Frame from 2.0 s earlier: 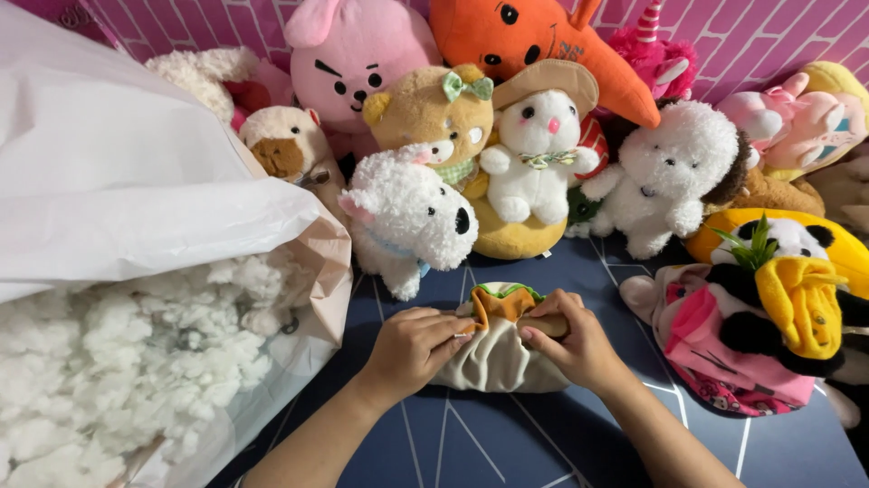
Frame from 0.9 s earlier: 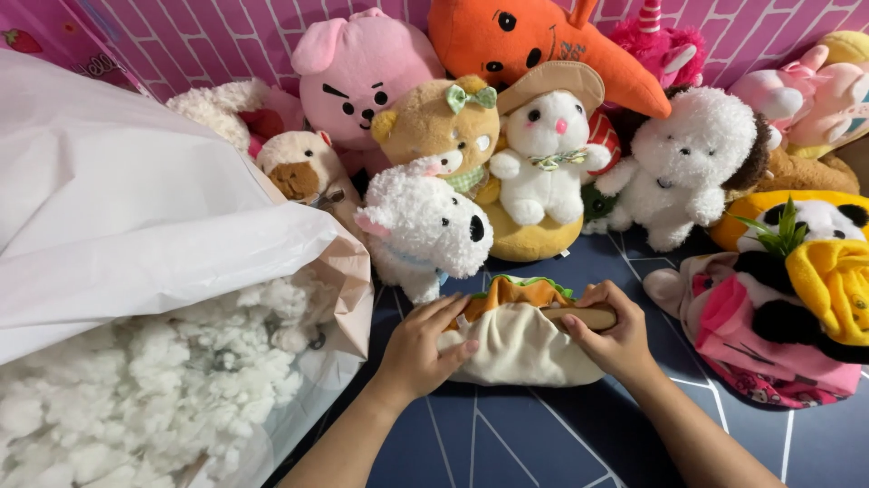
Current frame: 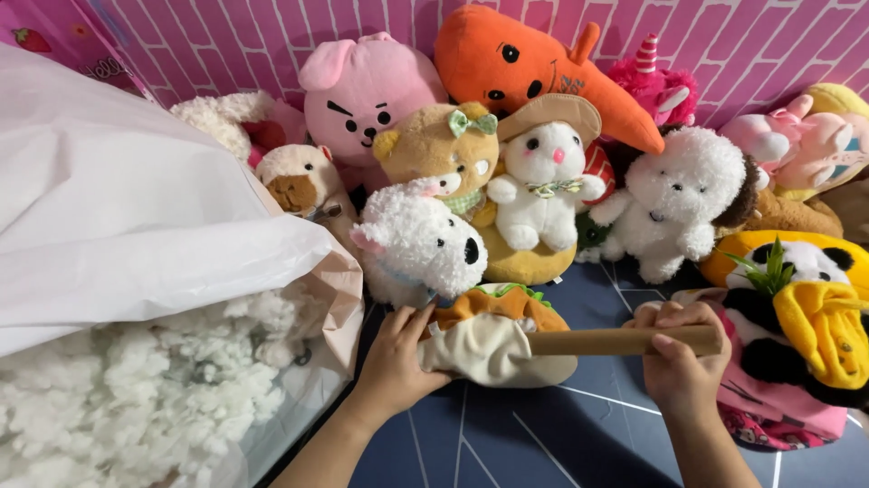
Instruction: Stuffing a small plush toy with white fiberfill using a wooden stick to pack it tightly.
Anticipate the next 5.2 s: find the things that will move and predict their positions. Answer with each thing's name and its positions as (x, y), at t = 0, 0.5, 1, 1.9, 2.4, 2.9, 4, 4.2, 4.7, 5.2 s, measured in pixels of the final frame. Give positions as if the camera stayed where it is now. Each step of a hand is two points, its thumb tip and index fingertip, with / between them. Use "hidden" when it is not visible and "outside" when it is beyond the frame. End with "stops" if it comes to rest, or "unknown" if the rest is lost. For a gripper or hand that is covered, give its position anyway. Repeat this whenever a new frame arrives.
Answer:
hot dog plush toy: (497, 339) (498, 339) (497, 345) (506, 351) (503, 355) (506, 344) (499, 357) (506, 347) stops
wooden stick: (618, 342) (631, 353) (553, 347) (568, 355) (542, 378) (586, 337) (550, 363) (577, 336) (587, 319) (589, 335)
left hand: (458, 378)/(433, 301) (464, 381)/(436, 318) (456, 392)/(445, 320) (460, 391)/(451, 316) (470, 390)/(454, 319) (463, 369)/(445, 305) (470, 369)/(459, 317) (459, 377)/(448, 305) (459, 362)/(447, 306) (451, 347)/(444, 313)
right hand: (655, 337)/(665, 332) (682, 354)/(700, 353) (592, 335)/(596, 339) (603, 330)/(610, 338) (542, 383)/(550, 368) (621, 318)/(624, 331) (543, 367)/(548, 356) (580, 328)/(576, 320) (622, 309)/(620, 303) (622, 319)/(621, 321)

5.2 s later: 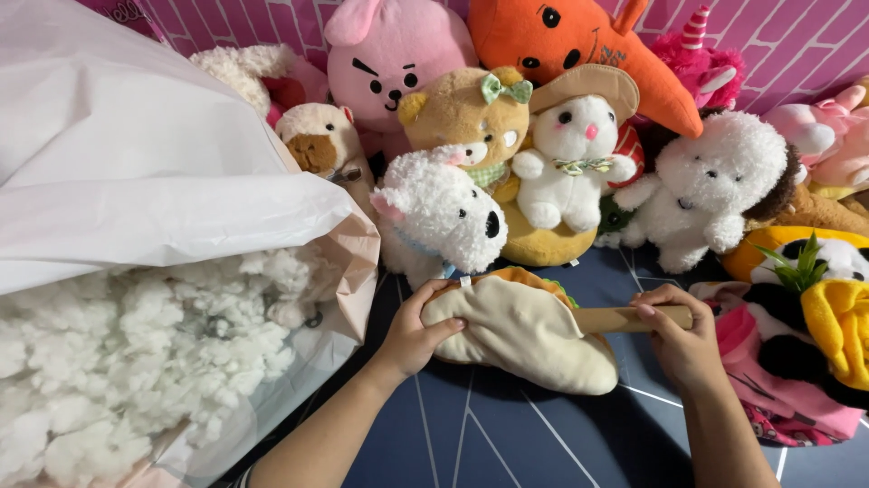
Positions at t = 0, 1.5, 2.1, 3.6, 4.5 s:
hot dog plush toy: (520, 329) (517, 336) (513, 358) (490, 340) (510, 340)
wooden stick: (604, 320) (602, 324) (584, 333) (565, 355) (588, 349)
left hand: (464, 321)/(459, 288) (433, 285)/(452, 275) (432, 283)/(447, 269) (435, 298)/(420, 267) (469, 327)/(460, 287)
right hand: (640, 306)/(639, 308) (635, 306)/(625, 315) (571, 328)/(570, 320) (573, 358)/(549, 335) (571, 351)/(558, 336)

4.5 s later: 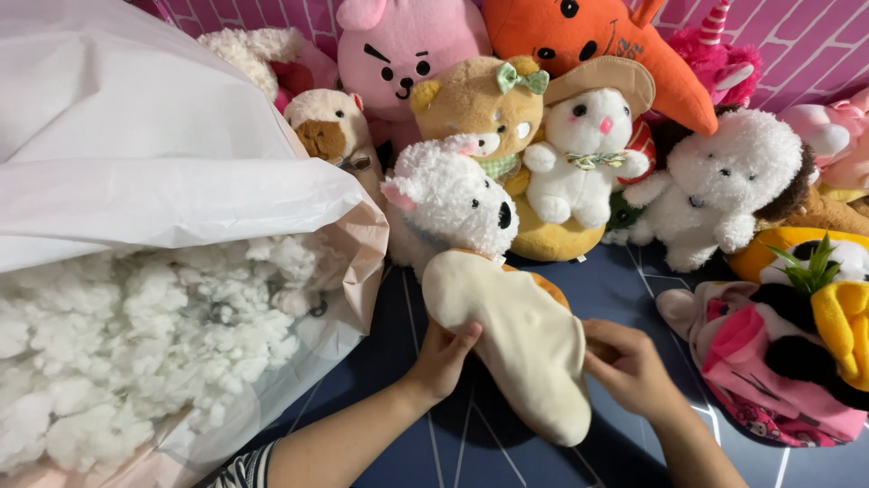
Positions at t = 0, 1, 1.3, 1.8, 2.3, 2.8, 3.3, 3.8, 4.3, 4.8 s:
hot dog plush toy: (516, 339) (536, 326) (539, 330) (533, 333) (527, 334) (523, 349) (536, 350) (534, 336) (530, 339) (538, 345)
wooden stick: (595, 350) (610, 325) (618, 327) (596, 341) (599, 336) (643, 325) (630, 330) (626, 312) (628, 329) (651, 330)
left hand: (476, 325)/(466, 284) (479, 317)/(476, 279) (489, 319)/(485, 281) (493, 330)/(484, 281) (469, 323)/(481, 286) (443, 293)/(462, 296) (491, 339)/(484, 280) (476, 323)/(477, 280) (482, 319)/(455, 291) (484, 343)/(489, 290)
right hand: (578, 351)/(565, 336) (630, 310)/(631, 319) (621, 310)/(620, 315) (580, 333)/(583, 329) (586, 330)/(594, 326) (690, 302)/(693, 318) (683, 304)/(687, 325) (675, 302)/(676, 315) (670, 302)/(683, 328) (703, 316)/(710, 338)

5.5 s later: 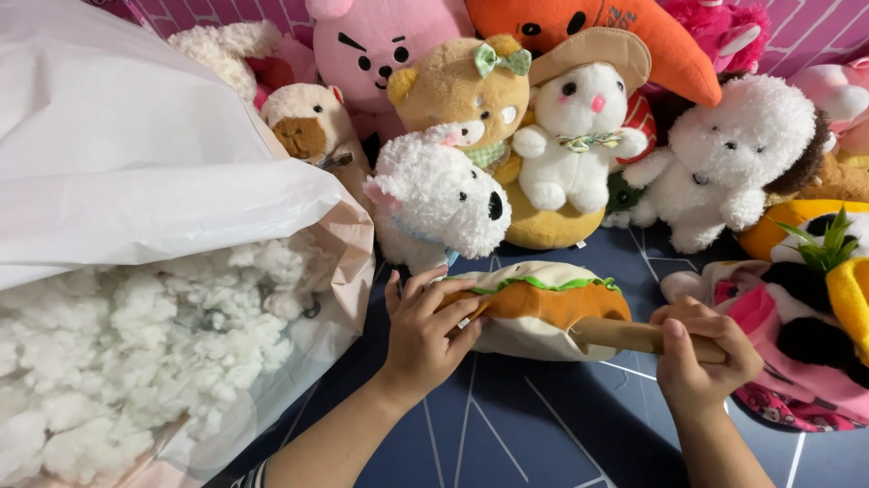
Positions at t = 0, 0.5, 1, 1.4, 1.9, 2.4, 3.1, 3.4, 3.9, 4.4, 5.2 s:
hot dog plush toy: (540, 312) (528, 311) (528, 304) (521, 312) (520, 311) (523, 311) (519, 308) (520, 309) (521, 297) (517, 298) (522, 304)
wooden stick: (631, 336) (603, 350) (612, 333) (589, 353) (580, 342) (579, 348) (572, 353) (570, 355) (577, 356) (571, 346) (586, 348)
left hand: (482, 313)/(481, 309) (480, 313)/(486, 279) (466, 306)/(475, 269) (465, 310)/(483, 281) (478, 314)/(490, 291) (463, 304)/(478, 298) (472, 310)/(482, 295) (482, 321)/(490, 303) (484, 308)/(484, 295) (489, 351)/(501, 335) (485, 317)/(484, 303)
right hand: (673, 316)/(675, 335) (609, 364)/(621, 341) (639, 343)/(629, 325) (593, 353)/(587, 344) (595, 347)/(581, 332) (568, 352)/(566, 342) (558, 359)/(559, 350) (552, 359)/(552, 347) (570, 372)/(569, 359) (550, 340)/(555, 331) (574, 353)/(572, 347)

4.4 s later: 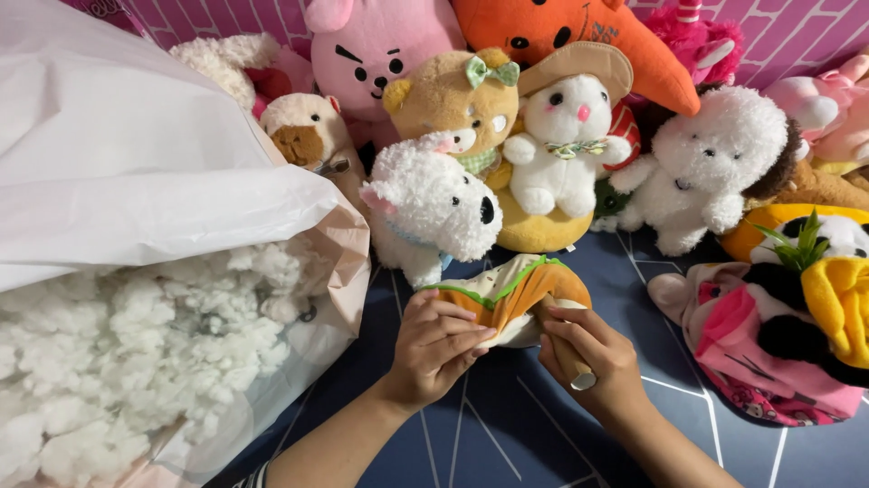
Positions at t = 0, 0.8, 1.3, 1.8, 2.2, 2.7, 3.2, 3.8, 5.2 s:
hot dog plush toy: (509, 298) (514, 304) (518, 299) (517, 288) (516, 298) (515, 295) (514, 299) (510, 311) (516, 327)
wooden stick: (562, 346) (576, 347) (597, 346) (570, 331) (569, 353) (560, 353) (565, 359) (598, 324) (578, 314)
left hand: (483, 350)/(493, 335) (478, 317)/(477, 304) (484, 322)/(467, 267) (475, 315)/(474, 310) (486, 349)/(494, 336) (498, 352)/(491, 350) (496, 357)/(494, 351) (467, 322)/(461, 289) (466, 303)/(458, 284)
right hand: (542, 341)/(547, 331) (564, 352)/(563, 346) (613, 363)/(606, 350) (556, 334)/(556, 331) (552, 339)/(552, 335) (544, 352)/(540, 347) (549, 351)/(545, 346) (621, 316)/(605, 317) (600, 292)/(600, 301)

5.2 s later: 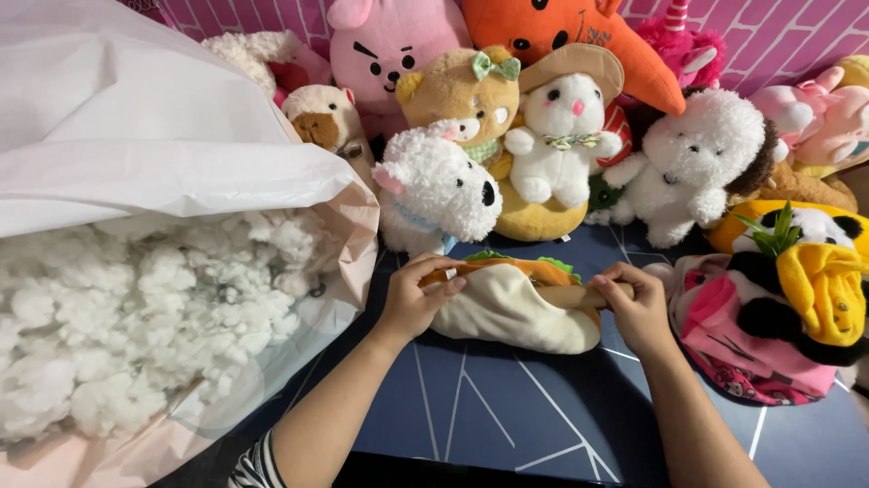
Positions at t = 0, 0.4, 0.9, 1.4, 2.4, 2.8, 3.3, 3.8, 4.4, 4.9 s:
hot dog plush toy: (515, 304) (503, 293) (505, 298) (503, 298) (509, 293) stops
wooden stick: (573, 297) (655, 278) (647, 263) (604, 262) (615, 268) (621, 261) (630, 275) stops
left hand: (469, 280)/(462, 264) (438, 261)/(447, 252) (435, 265)/(448, 261) (439, 262)/(448, 257) (437, 259)/(444, 261) (436, 256)/(442, 257) (442, 262)/(445, 259) stops
right hand: (593, 277)/(594, 285) (752, 262)/(753, 275) (681, 263)/(704, 269) (604, 290)/(596, 291) (613, 289)/(613, 264) (612, 270)/(613, 266) (581, 274)/(573, 269) stops

